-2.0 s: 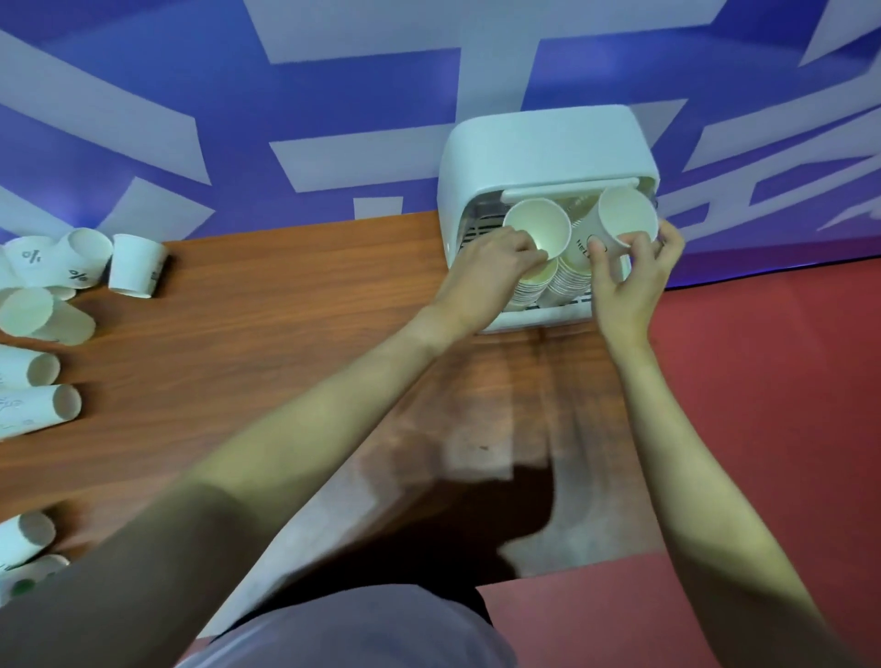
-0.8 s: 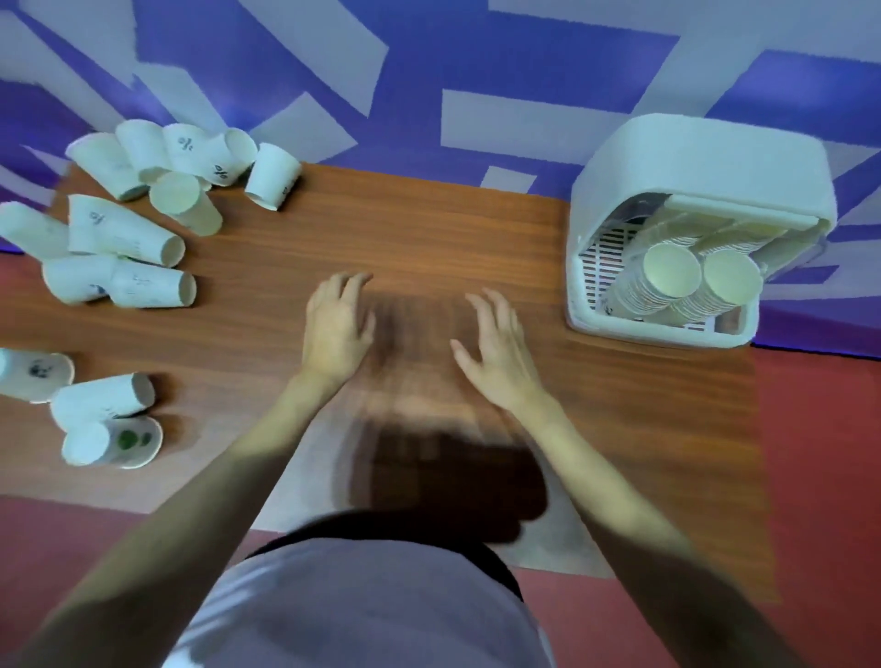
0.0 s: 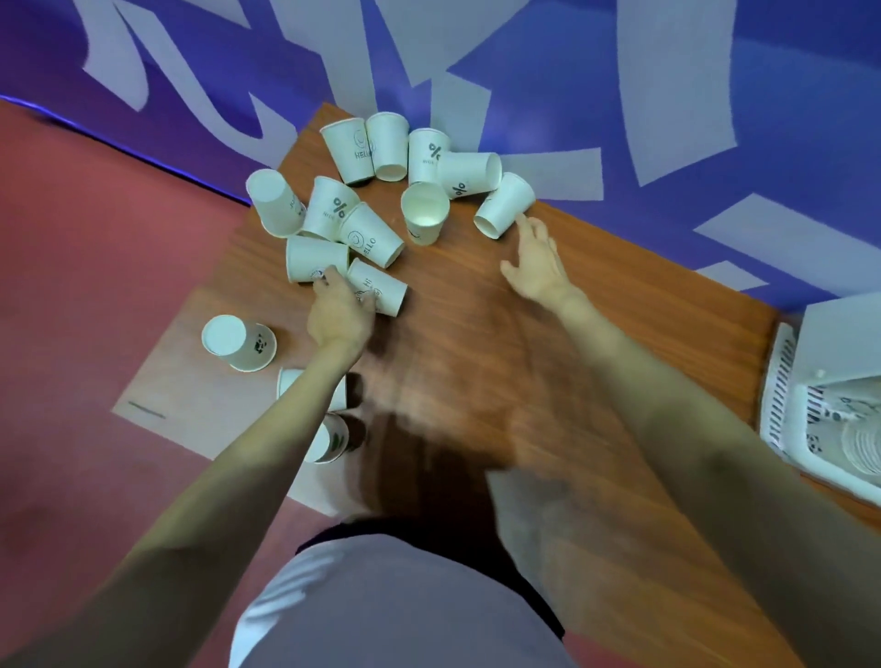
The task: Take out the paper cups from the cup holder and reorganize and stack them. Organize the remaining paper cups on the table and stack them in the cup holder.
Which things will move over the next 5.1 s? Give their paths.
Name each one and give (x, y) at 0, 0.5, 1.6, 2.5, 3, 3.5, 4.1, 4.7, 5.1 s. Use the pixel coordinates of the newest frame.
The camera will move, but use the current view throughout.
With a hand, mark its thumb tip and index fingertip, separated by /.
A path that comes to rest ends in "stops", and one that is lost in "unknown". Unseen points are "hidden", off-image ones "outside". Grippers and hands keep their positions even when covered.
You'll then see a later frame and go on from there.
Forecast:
white paper cup with line drawing: (377, 288) (414, 300) (716, 389) outside outside outside outside outside outside
white paper cup with small print: (504, 205) (497, 207) (876, 408) outside outside outside outside outside outside
stack of nested paper cups: (849, 442) (849, 442) (849, 442) (849, 442) (849, 442) (874, 442) (876, 383) (866, 372) (870, 378)
left hand: (370, 292)/(338, 280) (392, 293)/(392, 281) (707, 392)/(708, 386) outside outside outside/(862, 412) outside/(849, 360) (847, 396)/(822, 366) (855, 433)/(839, 401)
right hand: (506, 264)/(521, 213) (494, 212)/(510, 177) outside outside outside outside outside outside outside

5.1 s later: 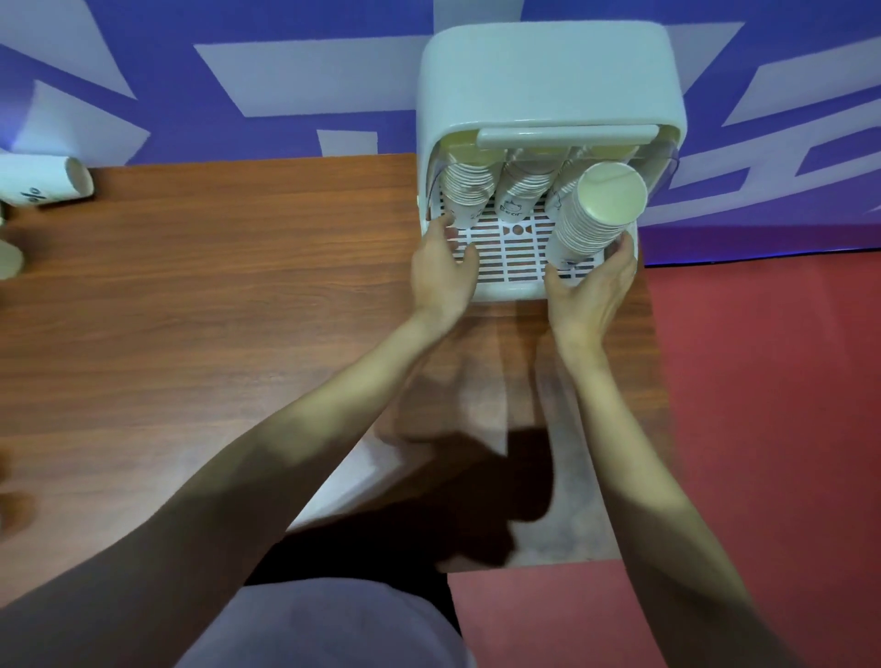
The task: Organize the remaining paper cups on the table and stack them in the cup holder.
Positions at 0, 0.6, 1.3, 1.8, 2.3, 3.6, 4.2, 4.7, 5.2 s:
paper cup with HELLO smiley: outside outside outside outside outside (452, 234) (517, 234) (502, 246) (502, 246)
paper cup with green leaves: outside outside outside outside (94, 434) (575, 276) (594, 245) (538, 211) (505, 233)
left hand: (464, 244)/(446, 220) (165, 396)/(147, 366) outside outside outside (419, 280)/(432, 273) (494, 255)/(502, 260) (442, 265)/(450, 256) (339, 274)/(352, 260)
right hand: (551, 264)/(624, 237) (292, 398)/(315, 342) outside outside (70, 484)/(83, 405) (546, 313)/(558, 318) (578, 281)/(580, 277) (523, 244)/(527, 244) (491, 265)/(508, 247)

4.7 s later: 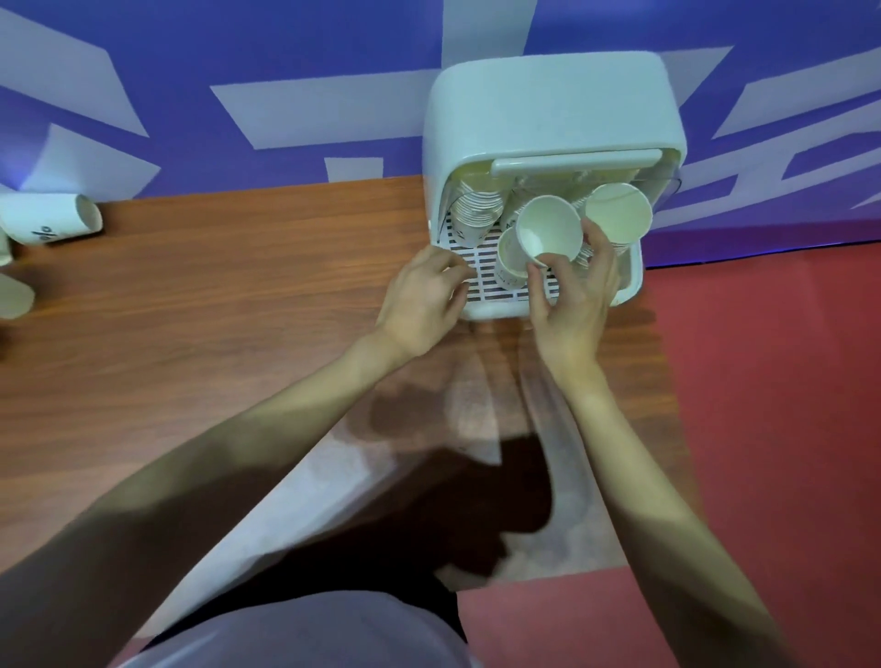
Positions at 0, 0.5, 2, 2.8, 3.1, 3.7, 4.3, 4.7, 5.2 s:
paper cup with green leaves: (548, 231) (515, 254) hidden (492, 257) (492, 257) hidden hidden hidden hidden
paper cup with panda print: hidden hidden outside outside (100, 342) (350, 328) (395, 248) (514, 223) (553, 240)
paper cup with blue logo: (14, 296) (14, 296) (14, 296) (92, 334) (211, 324) (527, 264) (530, 242) (530, 264) hidden
left hand: (459, 287)/(466, 278) (361, 301)/(373, 287) outside outside (89, 339)/(94, 333) (365, 340)/(328, 289) (414, 270)/(368, 207) (506, 264)/(490, 201) (525, 278)/(532, 242)
right hand: (537, 264)/(540, 263) (506, 285)/(522, 267) outside (80, 356)/(85, 361) (202, 350)/(204, 348) (527, 296)/(518, 296) (528, 270)/(524, 270) (544, 289)/(553, 265) (551, 326)/(568, 299)

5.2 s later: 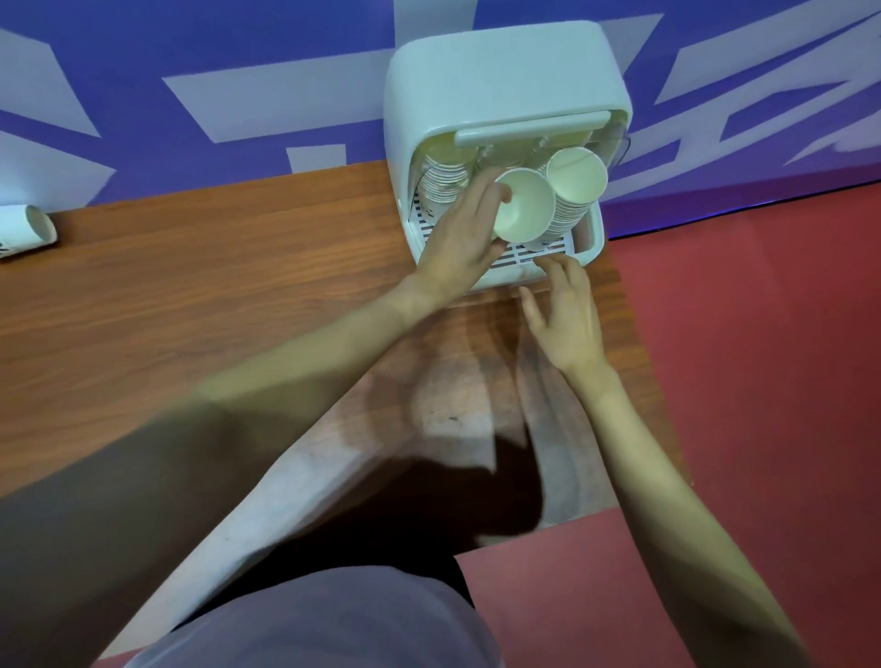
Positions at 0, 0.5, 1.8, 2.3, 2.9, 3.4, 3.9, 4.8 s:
paper cup with panda print: (520, 207) (497, 213) hidden hidden hidden (493, 213) (493, 213) hidden
paper cup with blue logo: outside outside outside outside outside (74, 360) (302, 289) (397, 177)
paper cup with HELLO smiley: outside outside outside outside outside (185, 316) (422, 273) (495, 206)
left hand: (498, 245)/(501, 209) (482, 248)/(469, 204) outside outside outside (20, 382)/(23, 370) (268, 297)/(273, 286) (387, 200)/(390, 193)

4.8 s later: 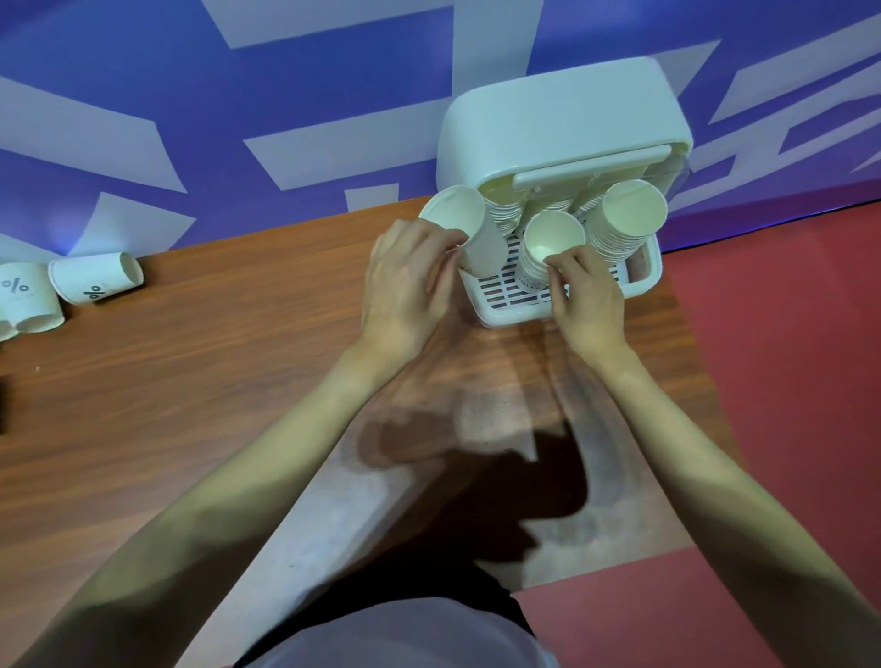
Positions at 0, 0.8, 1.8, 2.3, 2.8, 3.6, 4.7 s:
paper cup with blue logo: (464, 227) (561, 230) (536, 248) stops
paper cup with HELLO smiley: outside outside outside outside outside (4, 428) (306, 410)
paper cup with percent sign: outside outside outside outside outside (65, 379) (379, 390)
left hand: (453, 247)/(455, 240) (539, 267)/(541, 266) (164, 429)/(152, 401) outside outside (17, 443)/outside (301, 437)/(293, 426)
right hand: (557, 269)/(553, 265) (583, 313)/(590, 284) (285, 429)/(277, 379) (39, 440)/(18, 390) outside (78, 377)/(73, 369) (412, 400)/(406, 386)

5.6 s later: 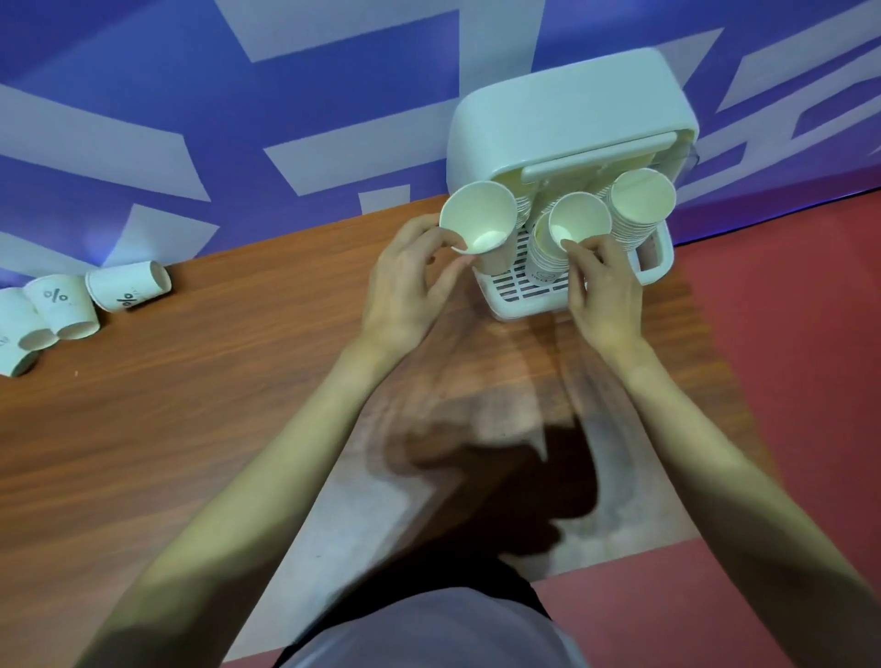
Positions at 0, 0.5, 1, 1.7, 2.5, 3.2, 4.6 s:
paper cup with percent sign: (128, 285) (128, 285) (128, 285) (128, 285) (128, 285) (142, 307) (593, 205)
paper cup with HELLO smiley: (482, 225) (580, 200) (572, 228) (532, 245) hidden hidden hidden
paper cup with percent sign: (578, 225) (572, 245) hidden hidden hidden hidden hidden
paper cup with percent sign: (63, 306) (63, 306) (63, 306) (63, 306) (63, 306) (87, 316) (418, 298)
left hand: (467, 257)/(460, 249) (559, 235)/(548, 224) (538, 256)/(541, 227) (245, 451)/(208, 419) (25, 378)/outside (66, 314)/(50, 295) (398, 310)/(399, 308)
right hand: (579, 265)/(567, 245) (580, 288)/(591, 256) (579, 335)/(591, 303) (337, 433)/(335, 385) (117, 348)/(93, 312) (134, 316)/(116, 292) (602, 240)/(598, 235)

